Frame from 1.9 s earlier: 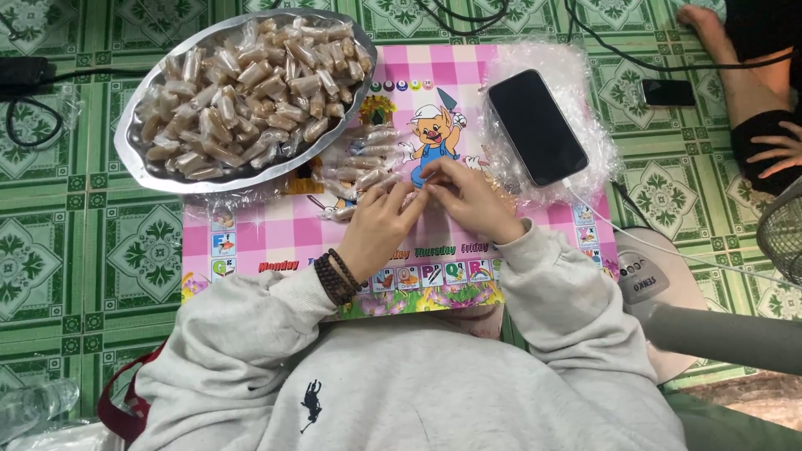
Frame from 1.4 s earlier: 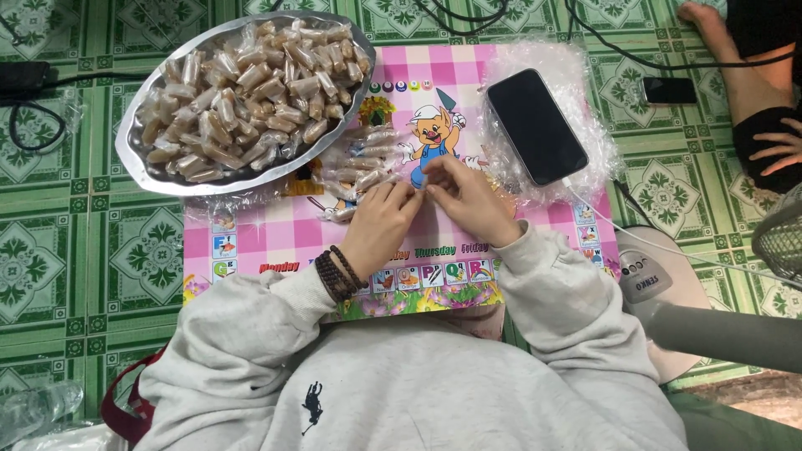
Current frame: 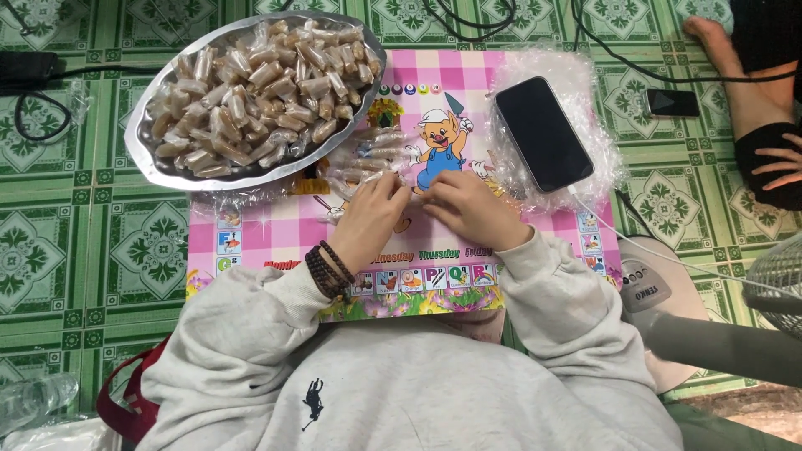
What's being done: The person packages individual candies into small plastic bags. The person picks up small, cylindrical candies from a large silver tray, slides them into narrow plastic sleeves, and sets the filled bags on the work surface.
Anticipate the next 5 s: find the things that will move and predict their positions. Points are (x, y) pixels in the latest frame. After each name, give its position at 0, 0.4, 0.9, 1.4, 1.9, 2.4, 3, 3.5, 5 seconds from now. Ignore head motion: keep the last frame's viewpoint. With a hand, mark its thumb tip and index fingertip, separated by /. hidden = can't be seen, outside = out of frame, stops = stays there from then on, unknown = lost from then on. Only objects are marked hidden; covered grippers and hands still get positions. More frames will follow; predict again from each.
left hand: (401, 204)/(403, 196) (402, 208)/(406, 201) (392, 214)/(379, 205) (384, 197)/(385, 193) (385, 198)/(389, 189) (401, 208)/(401, 196) (400, 206)/(408, 194) (406, 198)/(407, 194) (408, 190)/(398, 187)
right hand: (425, 210)/(427, 203) (423, 206)/(421, 197) (422, 210)/(429, 206) (421, 211)/(429, 206) (424, 212)/(427, 206) (424, 213)/(422, 201) (428, 212)/(423, 203) (424, 205)/(420, 199) (418, 189)/(413, 183)

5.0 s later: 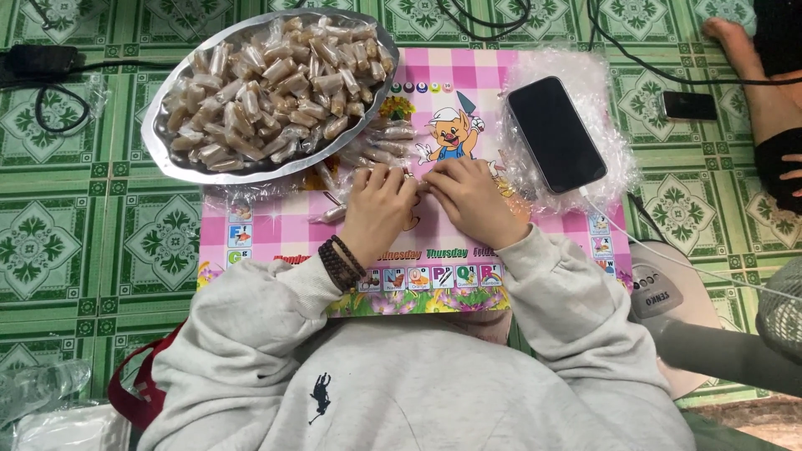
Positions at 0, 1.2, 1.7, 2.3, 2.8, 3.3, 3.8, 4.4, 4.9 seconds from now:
left hand: (418, 188)/(408, 185) (412, 197)/(423, 185) (430, 218)/(416, 175) (434, 213)/(423, 174) (418, 195)/(427, 183) (411, 189)/(410, 204) (416, 195)/(417, 204) (416, 192)/(416, 195) (416, 192)/(401, 186)
right hand: (428, 188)/(423, 181) (450, 189)/(433, 178) (440, 190)/(435, 202) (442, 187)/(431, 198) (443, 179)/(431, 187) (440, 195)/(425, 184) (439, 189)/(425, 177) (437, 182)/(421, 181) (438, 175)/(431, 201)

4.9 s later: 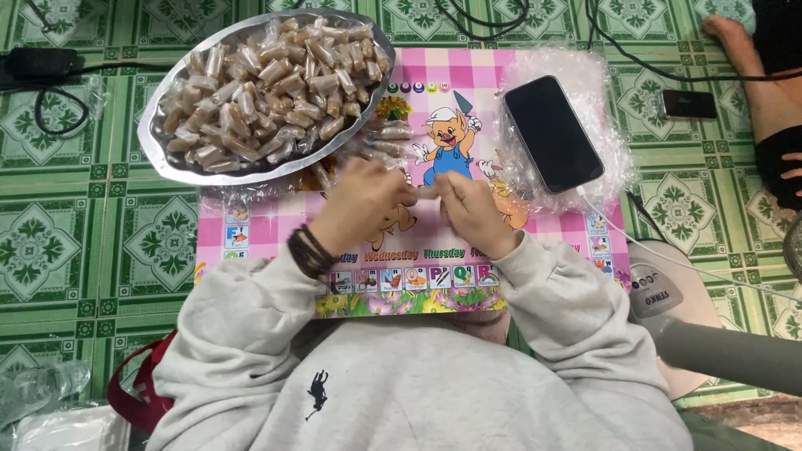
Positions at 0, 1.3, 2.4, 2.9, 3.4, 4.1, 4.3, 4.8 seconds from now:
left hand: (416, 193)/(400, 188) (365, 152)/(365, 162) (404, 188)/(409, 180) (401, 185)/(412, 185) (400, 180)/(401, 194) (410, 208)/(427, 181) (415, 196)/(421, 185) (416, 206)/(426, 195)
right hand: (437, 177)/(430, 203) (453, 177)/(437, 156) (441, 186)/(417, 180) (439, 189)/(421, 175) (432, 196)/(414, 180) (442, 183)/(434, 201) (444, 181)/(431, 200) (448, 174)/(444, 214)

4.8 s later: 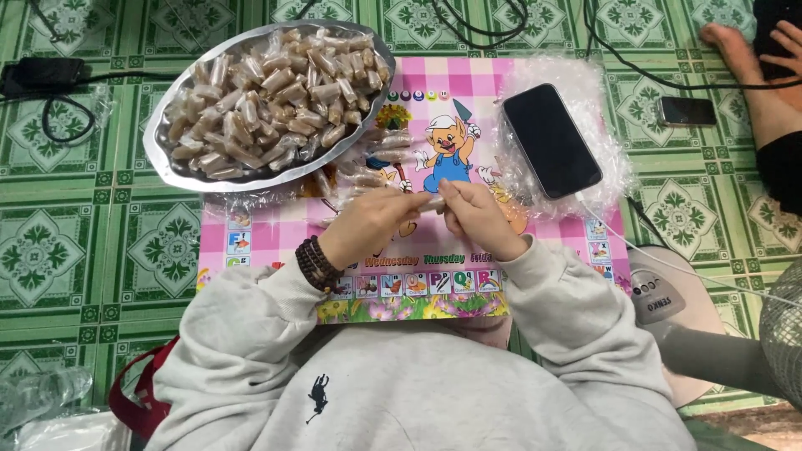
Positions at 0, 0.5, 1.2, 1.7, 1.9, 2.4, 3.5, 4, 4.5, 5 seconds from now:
left hand: (417, 210)/(428, 199) (408, 200)/(417, 195) (371, 161)/(376, 145) (367, 168)/(375, 149) (369, 165)/(377, 152) (365, 162)/(375, 150) (343, 156)/(349, 138) (310, 89)/(309, 81) (448, 225)/(444, 211) (443, 223)/(443, 203)
right hand: (449, 179)/(446, 218) (441, 191)/(435, 204) (484, 157)/(514, 125) (602, 159)/(602, 138) (583, 186)/(585, 165) (577, 166)/(575, 143) (513, 150)/(565, 94) (421, 187)/(421, 179) (516, 164)/(526, 169) (532, 181)/(534, 181)

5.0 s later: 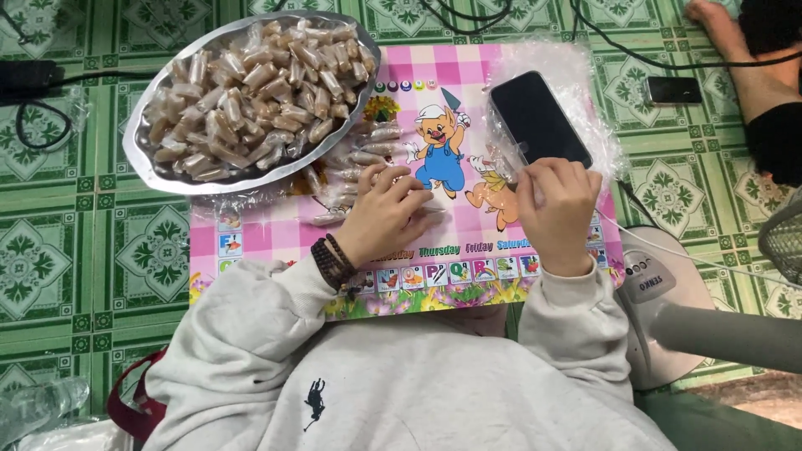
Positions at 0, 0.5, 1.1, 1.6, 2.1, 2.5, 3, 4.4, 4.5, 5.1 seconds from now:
small brown cylindrical candy: (432, 208) (425, 208) (395, 163) (428, 210) (424, 201) (420, 193) (431, 201) (432, 198) (433, 197) (427, 202)
clear plastic wrapper: (514, 163) (461, 160) (417, 148) (440, 165) (435, 168) (434, 183) (437, 205) (433, 200) stops
left hand: (432, 216)/(431, 195) (431, 216)/(419, 211) (388, 174)/(389, 162) (416, 214)/(423, 200) (364, 169)/(357, 168) (408, 194)/(416, 179) (419, 212)/(428, 205) (420, 207)/(428, 204) (425, 213)/(425, 206) (416, 203)/(414, 202)
right hand: (520, 169)/(522, 169) (490, 155)/(492, 138) (436, 156)/(435, 137) (445, 158)/(442, 132) (441, 172)/(445, 126) (441, 205)/(431, 156) (461, 211)/(430, 174) (440, 202)/(445, 207) (440, 198)/(441, 192) (434, 211)/(437, 205)

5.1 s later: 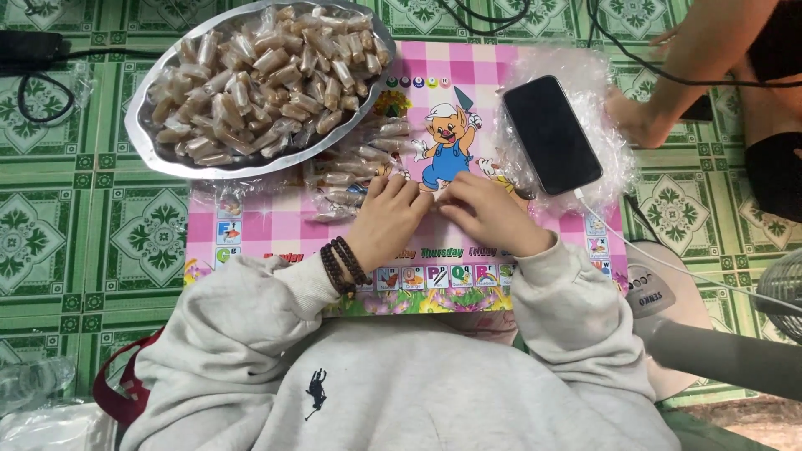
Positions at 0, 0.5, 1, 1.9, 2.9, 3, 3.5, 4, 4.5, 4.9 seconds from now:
small brown cylindrical candy: (436, 200) (435, 199) (434, 198) (432, 195) (437, 206) (436, 200) (432, 200) (431, 202) (432, 196) (423, 185)
clear plastic wrapper: (437, 200) (436, 199) (435, 198) (432, 195) (439, 204) (437, 200) (433, 200) (432, 202) (434, 196) (423, 185)
left hand: (425, 201)/(423, 200) (425, 202)/(424, 198) (425, 199)/(437, 181) (423, 197)/(430, 186) (423, 214)/(435, 197) (422, 199)/(429, 187) (416, 208)/(424, 192) (423, 209)/(429, 194) (424, 207)/(434, 188) (415, 192)/(426, 173)
right hand: (442, 210)/(445, 205) (445, 204)/(439, 193) (444, 203)/(443, 199) (445, 194)/(434, 188) (450, 197)/(454, 231) (448, 199)/(448, 224) (449, 186)/(448, 221) (447, 188)/(444, 208) (449, 185)/(439, 203) (437, 191)/(427, 180)

